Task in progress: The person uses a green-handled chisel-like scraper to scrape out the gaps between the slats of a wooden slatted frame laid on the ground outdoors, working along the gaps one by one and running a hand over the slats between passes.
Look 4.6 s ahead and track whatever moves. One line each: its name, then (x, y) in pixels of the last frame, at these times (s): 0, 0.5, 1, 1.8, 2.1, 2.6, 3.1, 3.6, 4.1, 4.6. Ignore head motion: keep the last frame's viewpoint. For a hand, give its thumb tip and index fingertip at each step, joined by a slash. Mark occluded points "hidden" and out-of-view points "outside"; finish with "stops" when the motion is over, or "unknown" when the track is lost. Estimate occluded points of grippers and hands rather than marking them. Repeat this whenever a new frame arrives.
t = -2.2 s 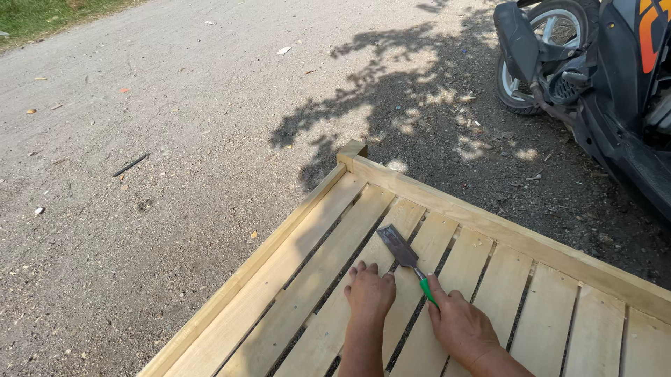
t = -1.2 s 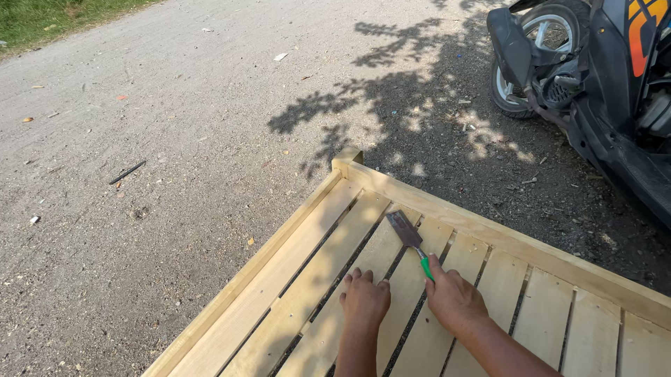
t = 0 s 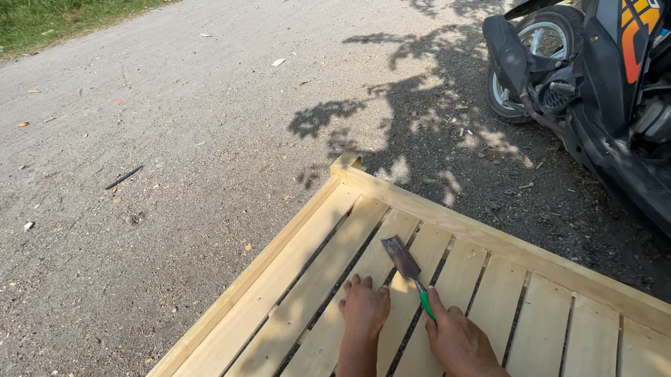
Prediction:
green-handled chisel: (413, 276) (410, 263) (413, 271) (413, 270) (415, 282) (413, 267) (411, 266) (411, 265) (409, 266) (406, 279)
left hand: (384, 290)/(372, 283) (383, 289)/(369, 280) (381, 286)/(368, 279) (380, 288)/(366, 279) (381, 290)/(367, 280) (381, 289)/(368, 282) (383, 289)/(371, 284) (383, 289)/(372, 285) (359, 276)/(353, 270) (353, 274)/(342, 265)
right hand: (428, 317)/(433, 289) (421, 300)/(428, 276) (427, 312)/(433, 284) (427, 309)/(432, 283) (429, 323)/(435, 292) (426, 304)/(432, 278) (430, 308)/(432, 278) (428, 302)/(430, 273) (426, 307)/(428, 277) (423, 321)/(425, 291)

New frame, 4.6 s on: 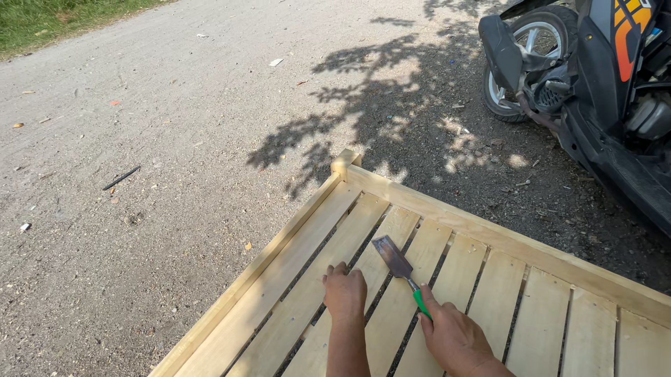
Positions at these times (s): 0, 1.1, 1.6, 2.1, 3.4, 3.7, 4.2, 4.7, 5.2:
green-handled chisel: (406, 275) (398, 305) (398, 298) (400, 278) (392, 300) (403, 282) stops
right hand: (423, 317)/(425, 288) (420, 350)/(421, 317) (418, 343)/(420, 311) (416, 321)/(419, 291) (414, 345)/(416, 311) (419, 327)/(424, 295) stops

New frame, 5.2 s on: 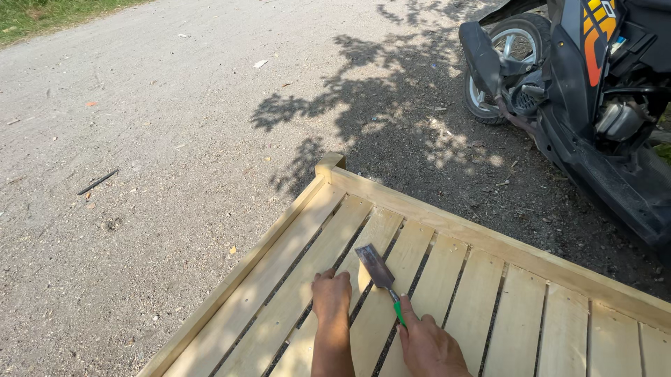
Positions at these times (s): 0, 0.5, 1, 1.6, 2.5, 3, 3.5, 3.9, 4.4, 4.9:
green-handled chisel: (388, 287) (391, 285) (395, 276) (397, 252) (395, 296) (392, 296) (391, 284) (387, 261) (391, 282) (388, 283)
right hand: (402, 328)/(407, 296) (406, 327)/(411, 299) (406, 317)/(413, 288) (408, 288)/(413, 263) (409, 340)/(413, 307) (407, 340)/(410, 306) (405, 324)/(408, 294) (398, 298)/(404, 270) (405, 323)/(408, 293) (401, 325)/(406, 296)

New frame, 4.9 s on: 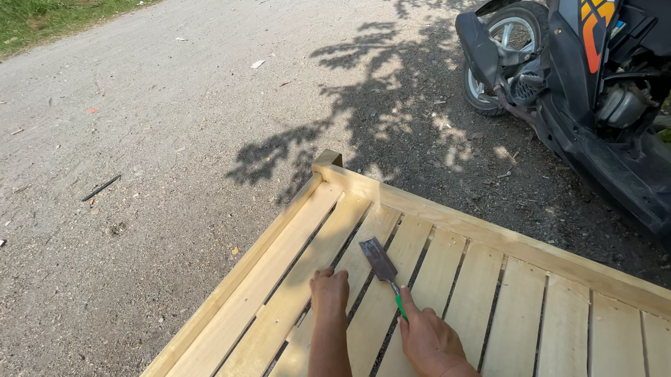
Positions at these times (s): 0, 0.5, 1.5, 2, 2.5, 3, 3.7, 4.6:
green-handled chisel: (390, 279) (395, 265) (393, 257) (397, 266) (389, 260) (395, 259) (378, 278) (396, 280)
right hand: (405, 321)/(409, 292) (406, 302)/(411, 276) (406, 295)/(412, 268) (414, 302)/(413, 273) (403, 296)/(406, 269) (409, 297)/(411, 268) (401, 312)/(396, 281) (413, 321)/(413, 288)

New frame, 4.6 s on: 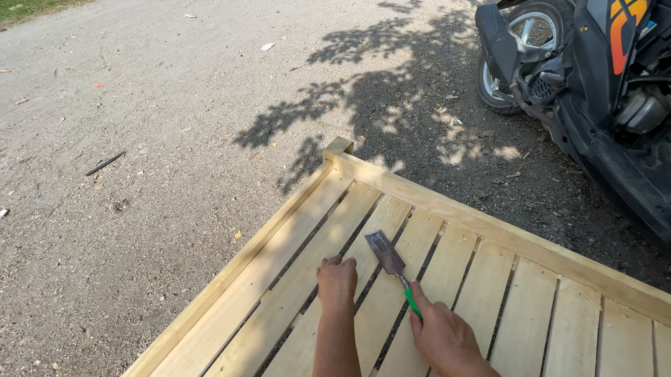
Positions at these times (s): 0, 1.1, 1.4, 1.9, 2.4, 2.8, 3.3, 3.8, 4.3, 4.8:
green-handled chisel: (398, 273) (387, 285) (393, 279) (402, 281) (400, 264) (405, 283) (408, 250) (402, 239) (410, 294) (413, 262)
right hand: (413, 314)/(415, 282) (407, 330)/(407, 298) (418, 323)/(415, 293) (427, 307)/(423, 286) (422, 292)/(419, 273) (431, 311)/(423, 287) (429, 275)/(425, 256) (420, 255)/(420, 249) (436, 329)/(431, 302) (425, 295)/(429, 273)

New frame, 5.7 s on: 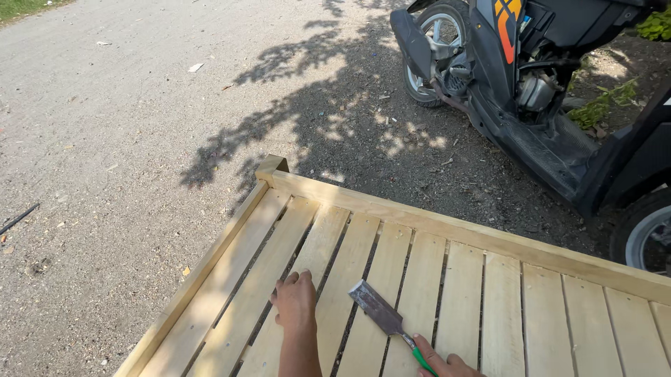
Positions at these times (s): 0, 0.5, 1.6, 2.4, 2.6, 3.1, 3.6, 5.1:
green-handled chisel: (399, 332) (405, 320) (408, 282) (433, 275) (432, 266) (430, 266) (404, 255) (417, 262)
left hand: (307, 273)/(297, 273) (326, 264)/(317, 264) (325, 270)/(320, 273) (328, 268)/(318, 268) (330, 269)/(320, 268) (328, 269)/(316, 269) (326, 271)/(314, 270) (332, 268)/(320, 268)
right hand: (418, 366)/(414, 332) (428, 360)/(424, 328) (428, 315)/(427, 291) (452, 303)/(450, 280) (454, 291)/(451, 272) (450, 289)/(447, 270) (420, 273)/(419, 262) (437, 289)/(435, 269)

